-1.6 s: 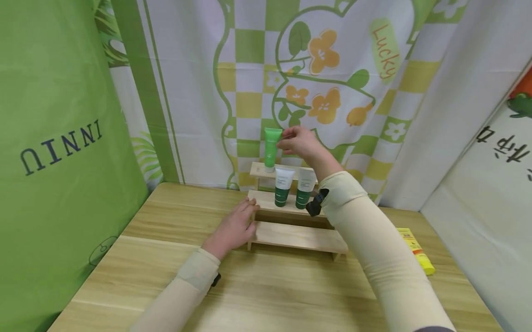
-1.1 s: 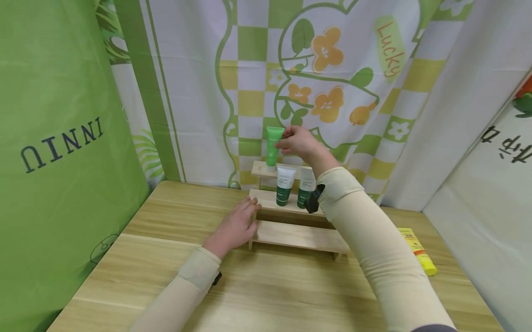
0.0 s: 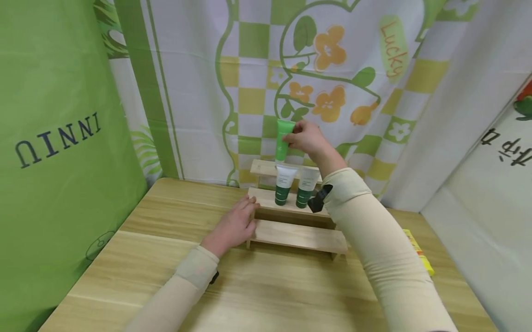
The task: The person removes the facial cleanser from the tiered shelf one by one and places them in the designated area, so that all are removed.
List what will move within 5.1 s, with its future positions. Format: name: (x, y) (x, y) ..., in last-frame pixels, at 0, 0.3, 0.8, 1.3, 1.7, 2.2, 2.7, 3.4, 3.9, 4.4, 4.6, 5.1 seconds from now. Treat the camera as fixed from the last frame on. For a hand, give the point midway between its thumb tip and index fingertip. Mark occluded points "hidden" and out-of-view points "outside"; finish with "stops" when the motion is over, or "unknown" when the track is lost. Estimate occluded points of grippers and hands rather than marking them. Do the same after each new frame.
light green cleanser tube: (283, 140) (290, 138) (310, 136) (326, 135) (341, 134) (362, 142) (378, 156) (384, 190) (375, 216) (366, 233) (363, 237) (360, 237)
right hand: (289, 136) (295, 133) (317, 126) (333, 125) (348, 124) (368, 131) (385, 145) (388, 177) (379, 203) (368, 219) (366, 222) (362, 222)

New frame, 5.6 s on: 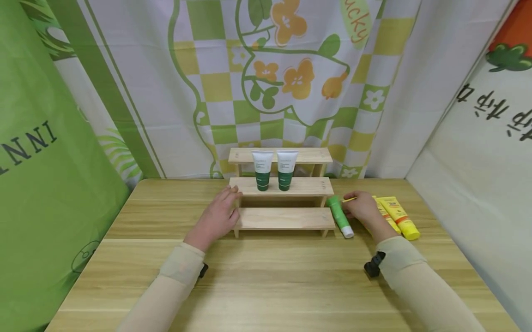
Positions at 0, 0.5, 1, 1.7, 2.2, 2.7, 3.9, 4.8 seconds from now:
white and dark green cleanser tube: (286, 171) (286, 171) (286, 171) (286, 171) (286, 171) (286, 171) (286, 172) (307, 172)
right hand: (346, 202) (349, 195) (343, 179) (320, 169) (303, 165) (295, 165) (292, 167) (314, 168)

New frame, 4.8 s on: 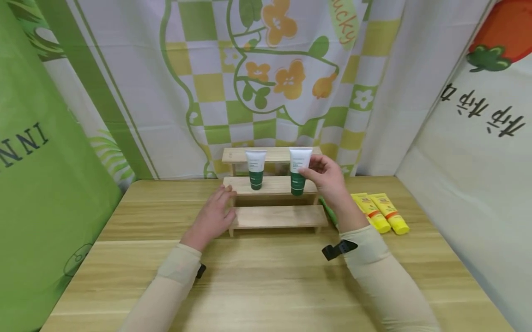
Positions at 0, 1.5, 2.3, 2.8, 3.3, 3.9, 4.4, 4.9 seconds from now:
white and dark green cleanser tube: (299, 171) (395, 207) (413, 255) (411, 259) stops
right hand: (306, 166) (399, 200) (412, 241) (409, 245) (411, 243) (412, 232) (380, 214) (333, 192)

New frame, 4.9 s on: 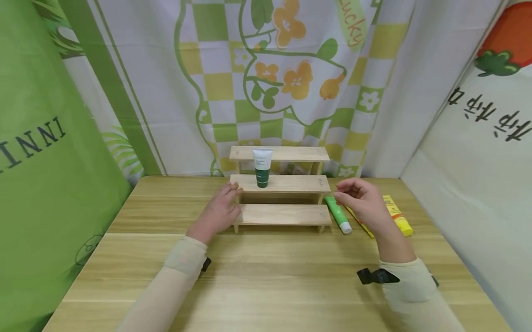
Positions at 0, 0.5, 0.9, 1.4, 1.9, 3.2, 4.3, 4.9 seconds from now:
white and dark green cleanser tube: (263, 169) (263, 169) (263, 169) (262, 169) (263, 169) (305, 181) (363, 236) (364, 261)
right hand: (338, 192) (295, 173) (280, 161) (272, 159) (270, 159) (313, 167) (367, 216) (365, 241)

